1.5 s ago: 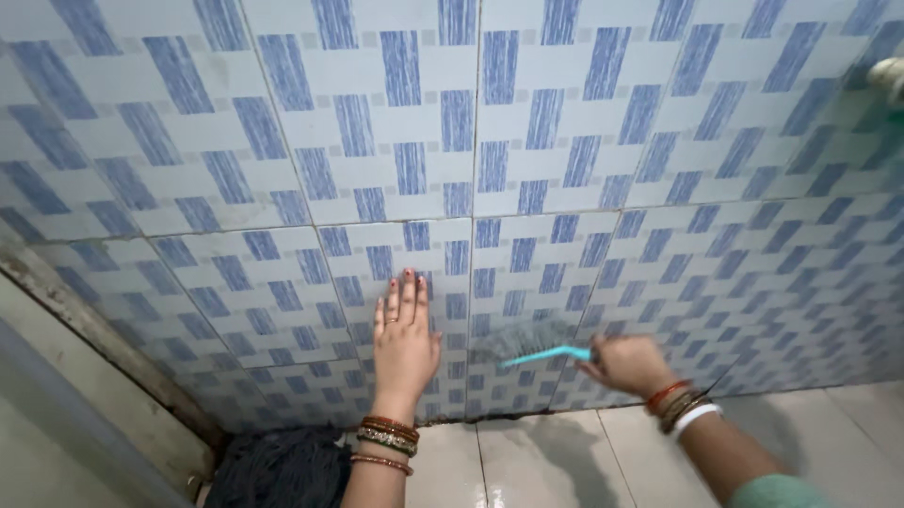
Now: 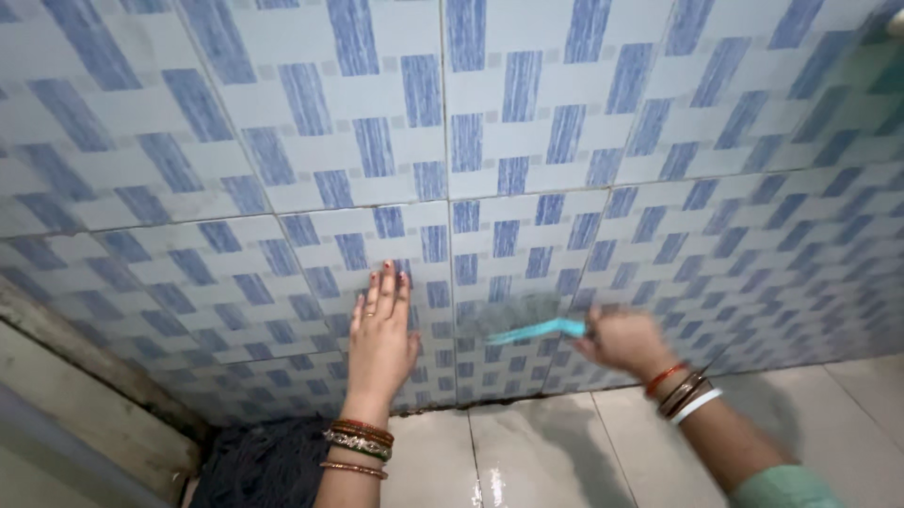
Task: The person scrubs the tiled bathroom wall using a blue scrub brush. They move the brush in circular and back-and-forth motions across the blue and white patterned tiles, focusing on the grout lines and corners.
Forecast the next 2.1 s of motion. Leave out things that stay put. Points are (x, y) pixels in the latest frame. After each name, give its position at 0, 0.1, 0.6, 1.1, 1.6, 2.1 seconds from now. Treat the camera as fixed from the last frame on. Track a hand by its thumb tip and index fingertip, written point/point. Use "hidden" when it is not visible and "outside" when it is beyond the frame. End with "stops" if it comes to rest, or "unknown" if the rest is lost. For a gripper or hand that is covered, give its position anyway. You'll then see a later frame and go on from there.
blue scrub brush: (534, 325) (549, 262) (525, 337) (527, 304) (574, 241) (590, 208)
left hand: (415, 332)/(402, 273) (415, 332)/(402, 272) (434, 331)/(407, 271) (449, 332)/(406, 270) stops
right hand: (574, 339)/(603, 324) (591, 291)/(618, 286) (555, 350)/(581, 343) (555, 328)/(574, 325) (598, 284)/(615, 288) (622, 258)/(647, 259)

